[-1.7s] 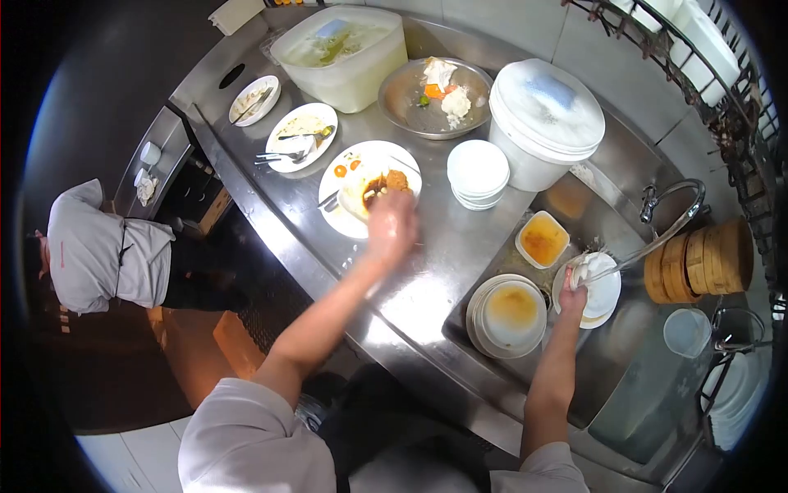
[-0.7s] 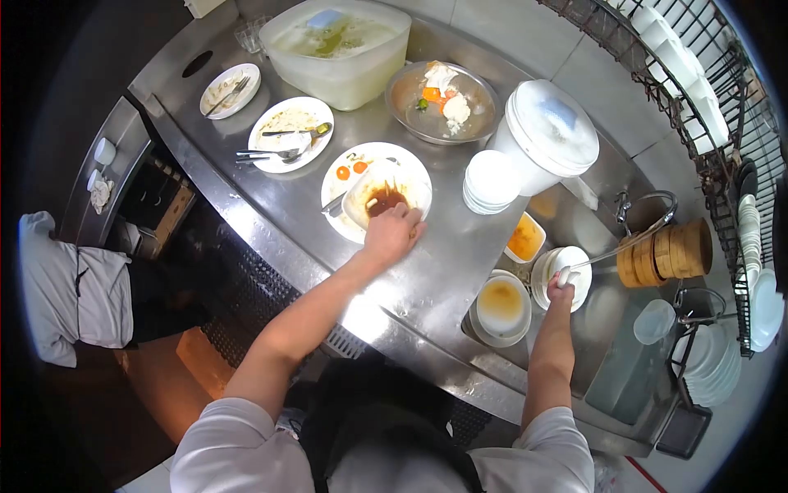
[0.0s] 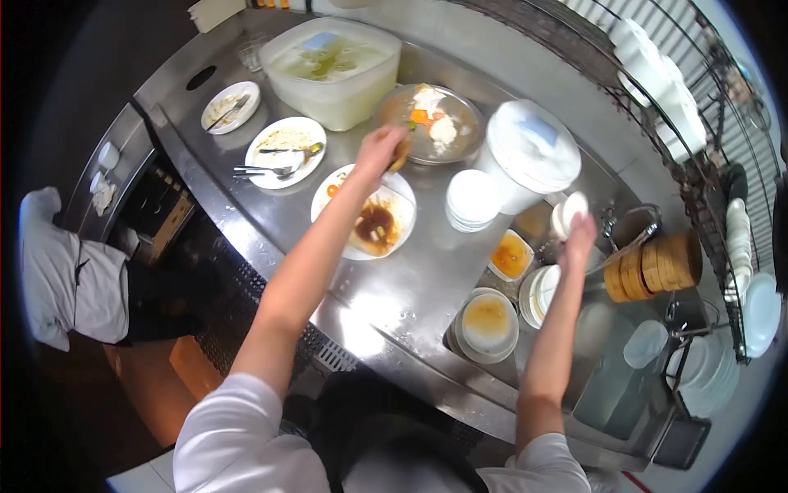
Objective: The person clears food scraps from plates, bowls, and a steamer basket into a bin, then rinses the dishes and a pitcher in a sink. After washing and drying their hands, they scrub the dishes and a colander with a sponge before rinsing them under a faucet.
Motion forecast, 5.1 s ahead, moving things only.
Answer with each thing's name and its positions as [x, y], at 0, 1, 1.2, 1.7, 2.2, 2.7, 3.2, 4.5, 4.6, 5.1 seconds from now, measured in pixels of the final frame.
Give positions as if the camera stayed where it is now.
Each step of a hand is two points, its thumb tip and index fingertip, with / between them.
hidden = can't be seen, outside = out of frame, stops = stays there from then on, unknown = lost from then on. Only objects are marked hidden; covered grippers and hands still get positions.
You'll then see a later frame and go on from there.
small white saucer: [570, 216] [473, 195] stops
brown fried food scrap: [400, 153] [414, 125] [414, 125] [414, 125] hidden hidden hidden hidden hidden hidden
square white dish with brown sauce: [377, 222] [372, 219] [372, 220] [393, 230] [426, 274] [438, 286] [545, 281] [512, 254] stops
crumpled white napkin: [281, 161] [298, 144] [287, 123] [320, 101] [436, 125] stops
metal spoon and fork bunch: [276, 161] [276, 161] [276, 161] [276, 161] [276, 161] [315, 132] [369, 194] [543, 304] [540, 305] [550, 290]
large metal spoon: [324, 219] [324, 219] [324, 219] [324, 219] [324, 219] [324, 219] [369, 195] [537, 304] [533, 304] [547, 289]
small green vegetable scrap: [315, 148] [315, 148] [315, 148] [315, 148] [315, 148] [326, 128] [375, 145] stops
left hand: [407, 131]/[409, 139] [288, 148]/[284, 144] [281, 128]/[280, 125] [307, 104]/[302, 96] [295, 132]/[288, 132] [306, 148]/[301, 146] [351, 217]/[341, 214] [545, 308]/[541, 297] [545, 310]/[538, 309] [535, 309]/[535, 297]
right hand: [577, 213]/[572, 213] [397, 229]/[416, 223] [402, 225]/[414, 219] [421, 243]/[426, 240] [450, 292]/[456, 284] [454, 308]/[464, 295] [555, 295]/[558, 294] [554, 280]/[551, 279] [554, 279]/[549, 279] [535, 288]/[530, 287]

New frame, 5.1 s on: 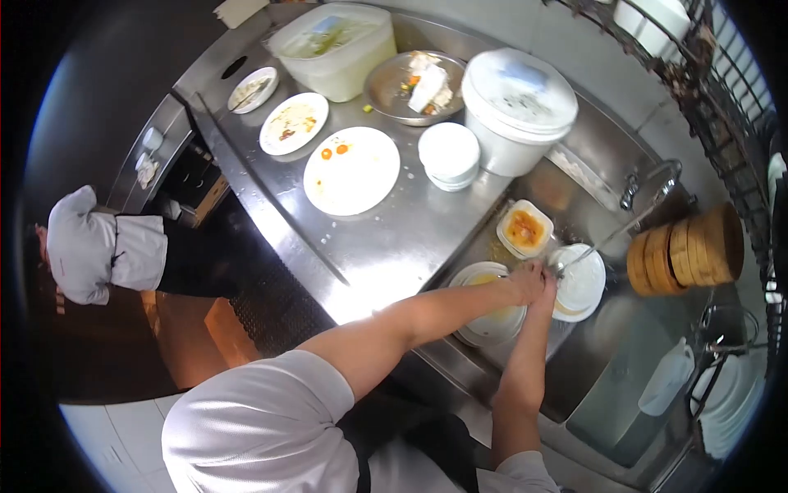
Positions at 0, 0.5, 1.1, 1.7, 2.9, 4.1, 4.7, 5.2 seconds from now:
metal spoon and fork bunch: [553, 267] [534, 262] [505, 235] [340, 68] hidden hidden hidden hidden
large metal spoon: [553, 267] [537, 263] [514, 242] [363, 75] hidden hidden hidden hidden
metal fork: [251, 94] [251, 94] [251, 94] [251, 94] [243, 92] [365, 205] [574, 272] [509, 237]
shallow white bowl with food smears: [254, 90] [254, 90] [254, 90] [254, 90] [267, 99] [360, 267] [564, 294] [552, 289]
white plate with brown scraps: [294, 124] [294, 124] [294, 124] [294, 124] [297, 125] [351, 169] stops
small green vegetable scrap: [367, 108] [367, 108] [367, 108] [322, 46] hidden hidden hidden hidden
left hand: [534, 288]/[537, 275] [483, 273]/[494, 265] [357, 115]/[361, 113] [313, 61]/[319, 50] [242, 109]/[242, 112] [319, 219]/[320, 218] [562, 287]/[556, 291] [498, 255]/[507, 258]
right hand: [545, 267]/[539, 265] [567, 256]/[563, 258] [542, 210]/[534, 214] [350, 66]/[357, 60] [310, 120]/[326, 121] [386, 302]/[402, 290] [562, 327]/[572, 319] [549, 325]/[555, 315]

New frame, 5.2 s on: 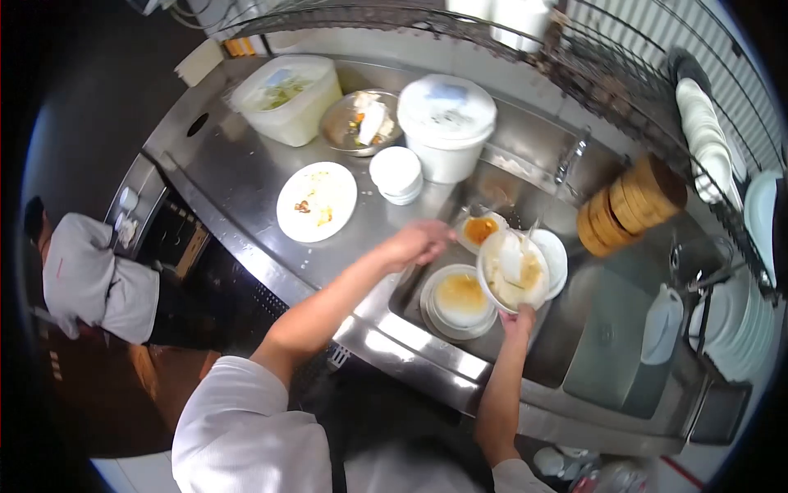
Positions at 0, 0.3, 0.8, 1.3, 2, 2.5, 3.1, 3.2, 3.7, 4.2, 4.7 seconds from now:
metal fork: [453, 224] [271, 88] hidden hidden hidden hidden hidden hidden hidden hidden hidden
shallow white bowl with food smears: [513, 271] [519, 258] [532, 249] [563, 285] [553, 300] [490, 296] [470, 310] [470, 310] hidden hidden hidden
white plate with brown scraps: [316, 201] [316, 201] [316, 201] [316, 201] [316, 201] [316, 201] [316, 201] [316, 201] [317, 201] [332, 246] [513, 260]
white bowl with yellow residue: [462, 298] [462, 298] [462, 298] [462, 303] [459, 291] [457, 273] [458, 295] [465, 302] stops
left hand: [444, 237]/[453, 239] [272, 96]/[280, 99] [445, 227]/[450, 230] [461, 285]/[457, 272] [446, 264]/[449, 261] [445, 249]/[448, 243] [438, 273]/[437, 274] [442, 276]/[440, 273] [317, 223]/[318, 220] [295, 256]/[298, 257] [478, 267]/[483, 265]
right hand: [518, 303]/[523, 293] [516, 292]/[521, 282] [556, 278]/[569, 265] [583, 304]/[592, 286] [575, 312]/[582, 300] [515, 291]/[517, 293] [507, 276]/[506, 277] [512, 254]/[510, 255] [345, 222]/[352, 220] [356, 258]/[356, 254] [511, 292]/[520, 285]

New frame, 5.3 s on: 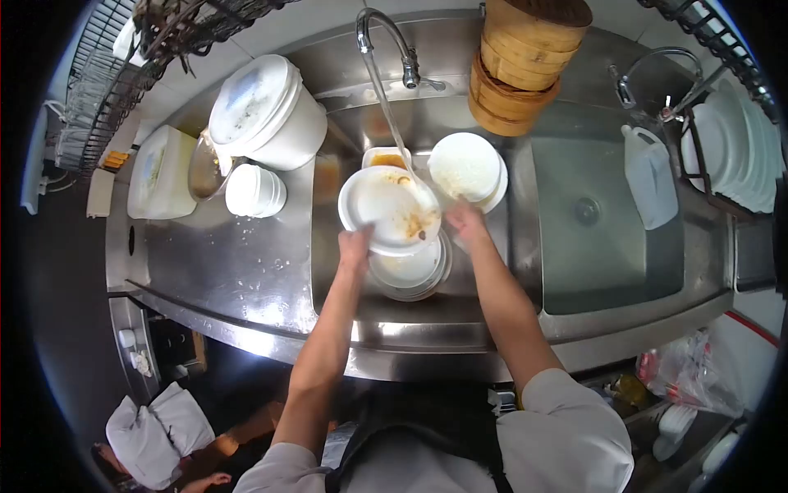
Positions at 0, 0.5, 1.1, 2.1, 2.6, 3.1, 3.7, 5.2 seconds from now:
white plate with brown scraps: [389, 210] [407, 205] [460, 168] hidden hidden hidden hidden hidden
left hand: [372, 227]/[370, 225] [391, 219]/[391, 217] [400, 218]/[406, 212] [560, 279]/[573, 275] [709, 318]/[704, 325] [703, 425]/[704, 406] [685, 366]/[678, 368] unknown
right hand: [458, 196]/[455, 196] [471, 175]/[474, 177] [478, 199]/[481, 196] [610, 381]/[614, 375] [662, 372]/[661, 364] [725, 366]/[726, 358] [697, 387]/[696, 379] outside

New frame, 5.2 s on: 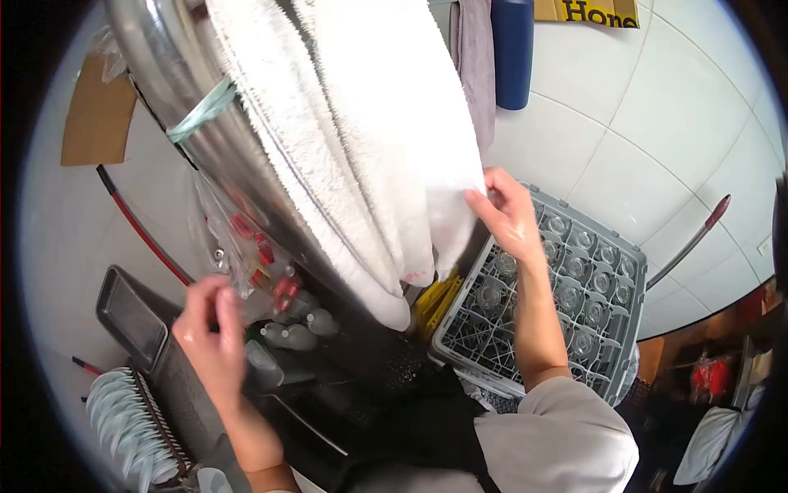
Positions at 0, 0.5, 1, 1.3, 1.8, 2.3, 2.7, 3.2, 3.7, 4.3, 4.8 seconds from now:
left hand: [228, 290]/[228, 282] [473, 237]/[464, 214] [457, 227]/[455, 209] [461, 243]/[414, 207] [425, 249]/[440, 235] [322, 485]/[315, 471] outside unknown
right hand: [468, 196]/[477, 194] outside [411, 141]/[417, 122] [418, 209]/[429, 186] [408, 253]/[409, 228] [306, 376]/[296, 353] outside/[233, 476] outside unknown

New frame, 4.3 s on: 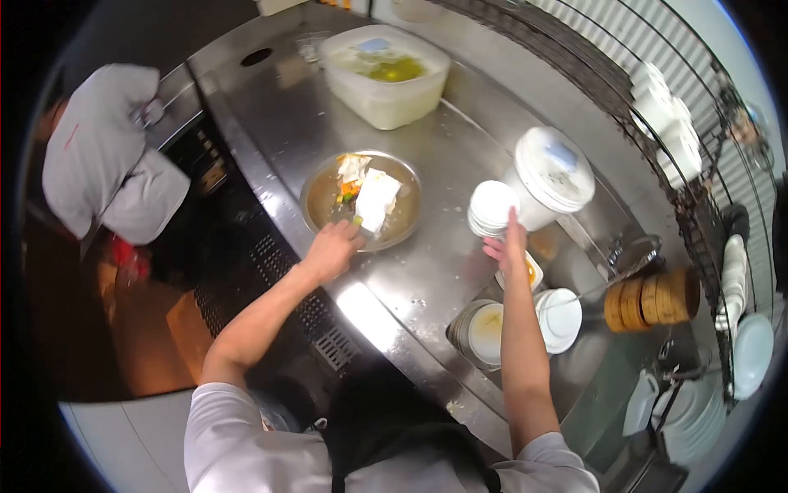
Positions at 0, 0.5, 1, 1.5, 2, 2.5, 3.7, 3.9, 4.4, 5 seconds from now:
stainless steel bowl: [362, 200] [233, 388] [217, 433] [193, 325] [282, 283] [279, 297] [571, 341] [586, 322] [581, 309] [582, 300]
left hand: [350, 251]/[355, 247] [278, 400]/[271, 400] [217, 442]/[217, 435] [226, 364]/[224, 359] [307, 356]/[315, 330] [254, 239]/[251, 227] [523, 361]/[533, 356] [563, 334]/[572, 330] [592, 289]/[594, 290] [592, 274]/[588, 281]
right hand: [512, 209]/[512, 221] [430, 296]/[440, 283] [416, 304]/[427, 293] [420, 296]/[426, 293] [324, 317]/[323, 305] [321, 330]/[324, 314] [575, 379]/[567, 372] [617, 399]/[617, 392] [657, 359]/[647, 348] [622, 406]/[624, 410]

